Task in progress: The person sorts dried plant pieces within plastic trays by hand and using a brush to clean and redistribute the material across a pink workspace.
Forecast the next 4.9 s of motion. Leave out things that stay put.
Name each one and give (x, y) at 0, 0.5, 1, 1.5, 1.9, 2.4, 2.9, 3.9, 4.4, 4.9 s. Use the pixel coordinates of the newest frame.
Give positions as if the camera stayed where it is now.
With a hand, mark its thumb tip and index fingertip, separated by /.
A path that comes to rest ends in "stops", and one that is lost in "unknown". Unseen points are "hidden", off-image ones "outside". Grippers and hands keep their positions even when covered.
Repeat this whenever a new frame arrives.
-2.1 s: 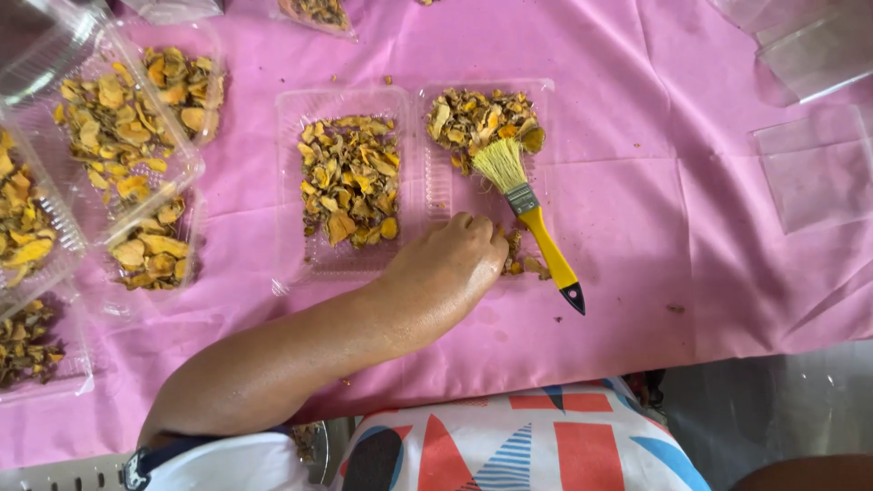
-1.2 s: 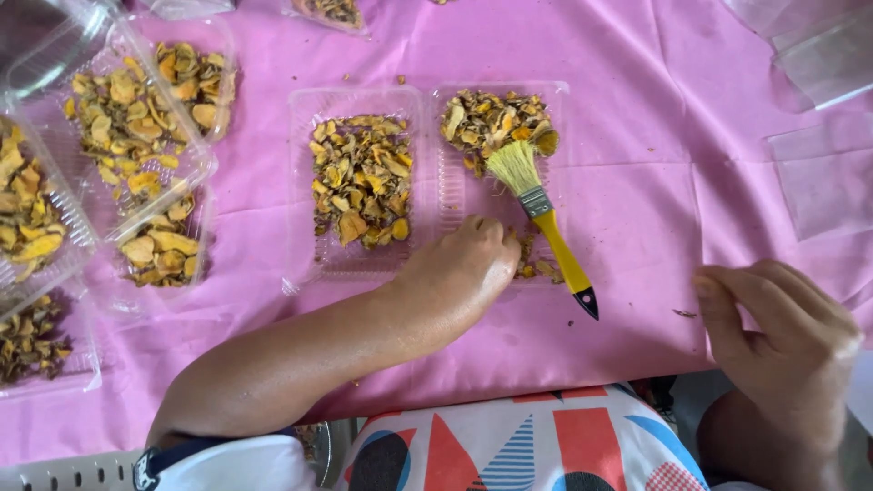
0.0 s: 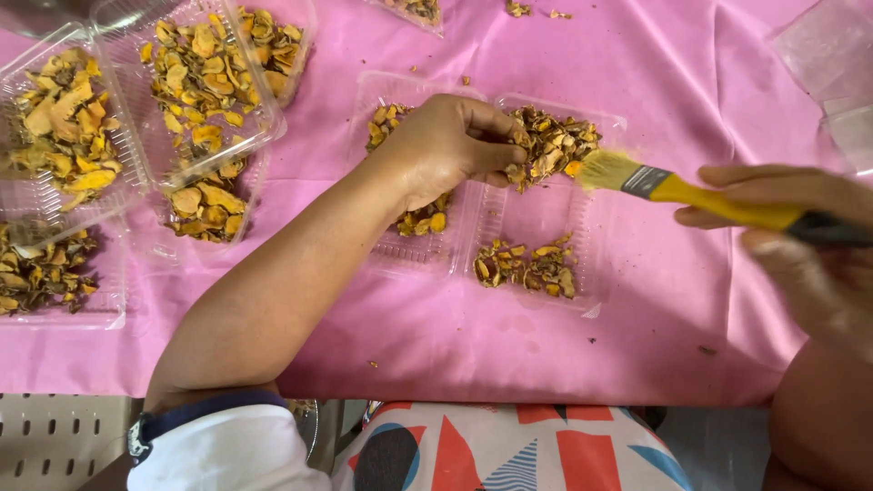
yellow-handled paintbrush: (709, 199) (687, 178) (675, 183) (750, 142) (739, 146) (721, 156) (673, 179) (664, 202) (670, 209) (667, 210)
left hand: (526, 159)/(526, 142) (519, 141)/(518, 127) (521, 142)/(521, 128) (552, 124)/(560, 127) (532, 143)/(546, 154) (551, 131)/(544, 133) (467, 294)/(466, 305) (480, 313)/(496, 320) (544, 265)/(562, 267) (544, 289)/(550, 303)
right hand: (755, 237)/(726, 186) (803, 190)/(736, 157) (771, 176)/(707, 154) (837, 157)/(794, 123) (844, 161)/(794, 127) (821, 169)/(779, 145) (730, 173)/(696, 163) (710, 209)/(678, 186) (698, 204)/(667, 186) (695, 211)/(673, 190)

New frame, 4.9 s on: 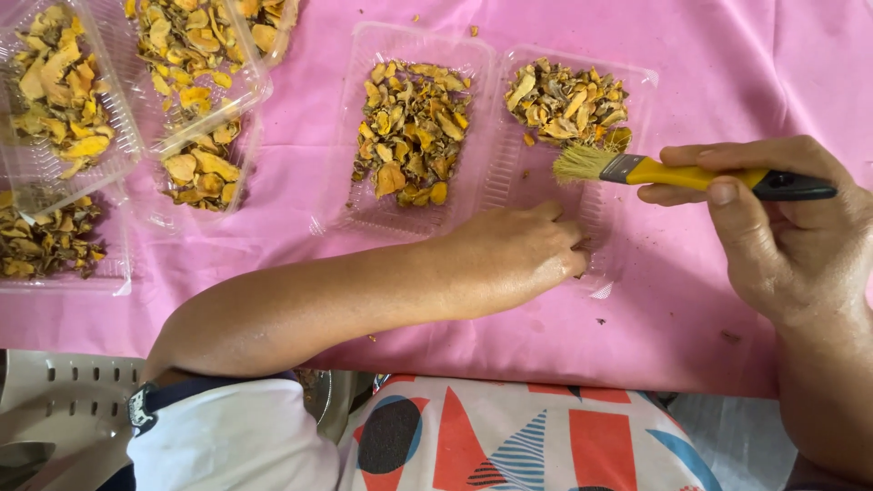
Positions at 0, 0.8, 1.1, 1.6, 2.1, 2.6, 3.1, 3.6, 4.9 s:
yellow-handled paintbrush: (689, 177) (683, 177) (690, 179) (701, 229) (730, 222) (767, 196) (739, 197) (782, 173) (705, 209)
pinch of dried plant pieces: hidden hidden hidden (548, 180) (543, 177) (548, 183) (560, 170) (564, 134) hidden
left hand: (548, 263)/(554, 277) (516, 267)/(502, 269) (500, 241)/(507, 256) (551, 189)/(554, 171) (543, 179)/(537, 165) (551, 189)/(551, 171) (510, 184)/(545, 179) (562, 149)/(566, 133) (574, 77)/(588, 95)
right hand: (720, 179)/(697, 153) (715, 177)/(689, 151) (728, 184)/(712, 159) (775, 207)/(716, 214) (839, 183)/(789, 206) outside/(838, 193) outside/(825, 187) outside/(846, 174) (751, 181)/(725, 193)

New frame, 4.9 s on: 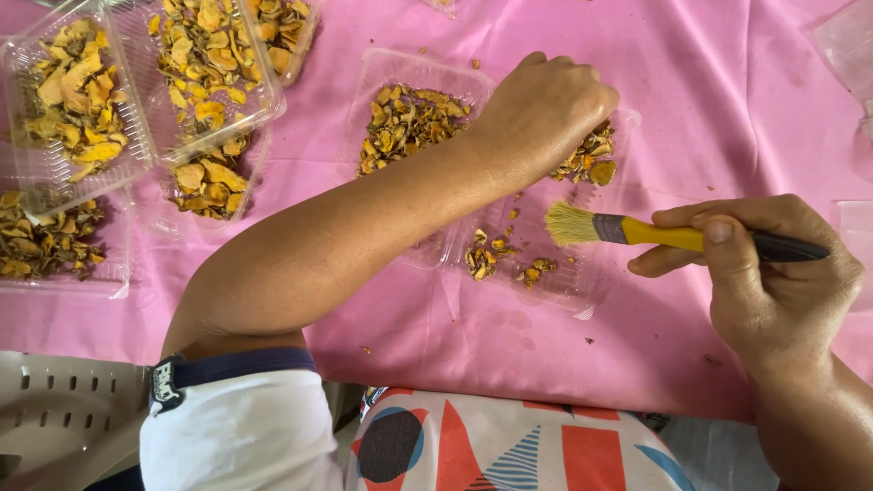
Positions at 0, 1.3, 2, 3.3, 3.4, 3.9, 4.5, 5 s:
yellow-handled paintbrush: (678, 237) (655, 199) (591, 233) (675, 173) (673, 171) (668, 175) (717, 172) (706, 182)
pinch of dried plant pieces: hidden hidden hidden hidden (560, 252) (550, 235) (537, 213) (543, 181)
left hand: (563, 113)/(575, 130) (494, 279)/(502, 285) (494, 277)/(498, 287) (529, 258)/(547, 271) (521, 256)/(544, 278) (532, 262)/(524, 274) (540, 207)/(553, 197) (532, 174)/(539, 156)
right hand: (716, 214)/(695, 224) (679, 180)/(659, 183) (602, 204)/(597, 206) (682, 142)/(685, 156) (687, 144)/(682, 155) (682, 143)/(690, 156) (785, 120)/(722, 150) (775, 138)/(732, 149)

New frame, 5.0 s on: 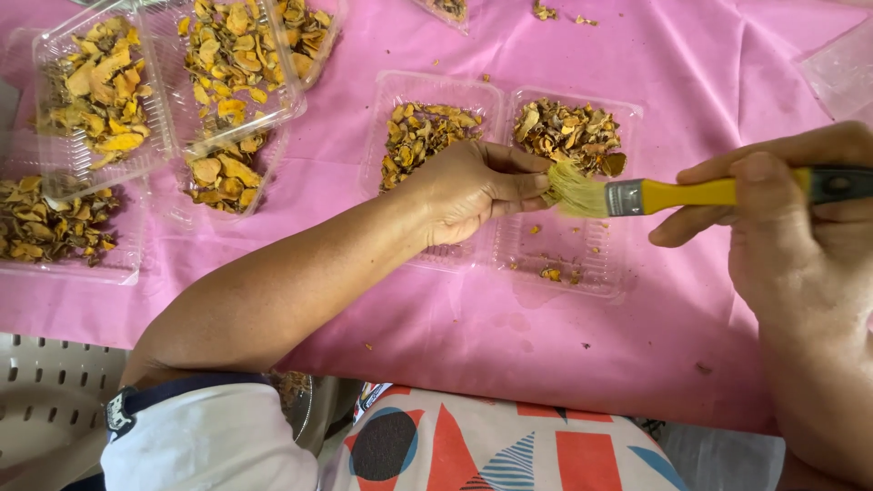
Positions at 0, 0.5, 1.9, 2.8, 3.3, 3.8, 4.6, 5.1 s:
yellow-handled paintbrush: (709, 192) (737, 167) (678, 183) (672, 186) (674, 187) (724, 190) (738, 164) (725, 168)
left hand: (543, 183)/(549, 167) (573, 115)/(582, 116) (544, 289)/(525, 297) (497, 273)/(498, 291) (486, 273)/(499, 282) (551, 168)/(552, 165) (562, 142)/(538, 137) (503, 271)/(504, 282)
right hand: (774, 153)/(734, 164) (782, 115)/(739, 146) (699, 155)/(689, 169) (691, 157)/(679, 167) (691, 161)/(688, 172) (802, 158)/(749, 182) (790, 124)/(738, 145) (778, 133)/(731, 160)

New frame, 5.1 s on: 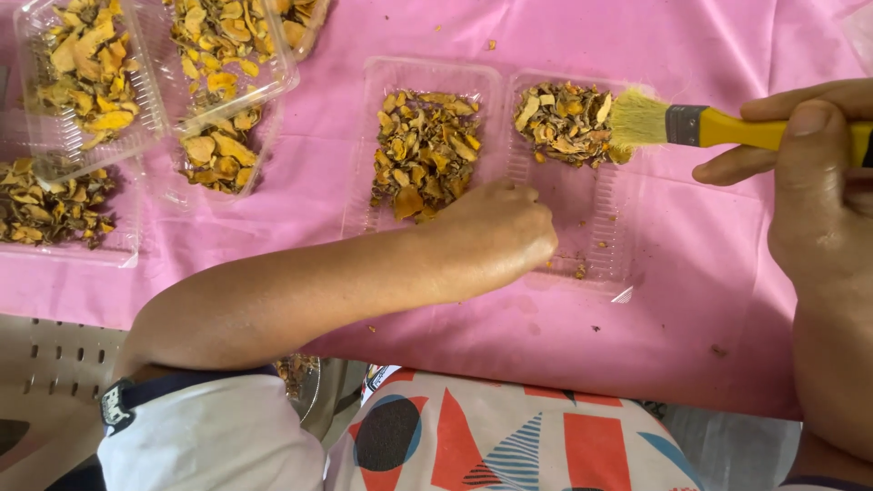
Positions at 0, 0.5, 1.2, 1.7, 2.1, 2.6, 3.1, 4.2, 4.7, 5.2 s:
yellow-handled paintbrush: (753, 132) (762, 133) (745, 174) (687, 206) (646, 216) (701, 202) (696, 163) (617, 168) (648, 257) (466, 183)
clear hinged plastic tray of small dried pieces: (499, 173) (499, 173) (499, 173) (497, 177) (499, 177) (498, 179) (500, 180) (499, 183) (498, 184) (483, 184)
left hand: (508, 248)/(509, 259) (521, 227)/(522, 240) (526, 130)/(553, 132) (504, 299)/(504, 302) (513, 294)/(516, 301) (514, 300)/(519, 308) (512, 295)/(519, 304) (517, 299)/(518, 311) (512, 294)/(519, 308) (383, 251)/(398, 204)
right hand: (818, 90)/(761, 123) (852, 97)/(786, 118) (769, 141)/(727, 154) (690, 187)/(652, 189) (669, 172)/(637, 184) (722, 171)/(694, 179) (707, 129)/(682, 146) (613, 143)/(599, 142) (676, 306)/(649, 281) (449, 262)/(446, 222)

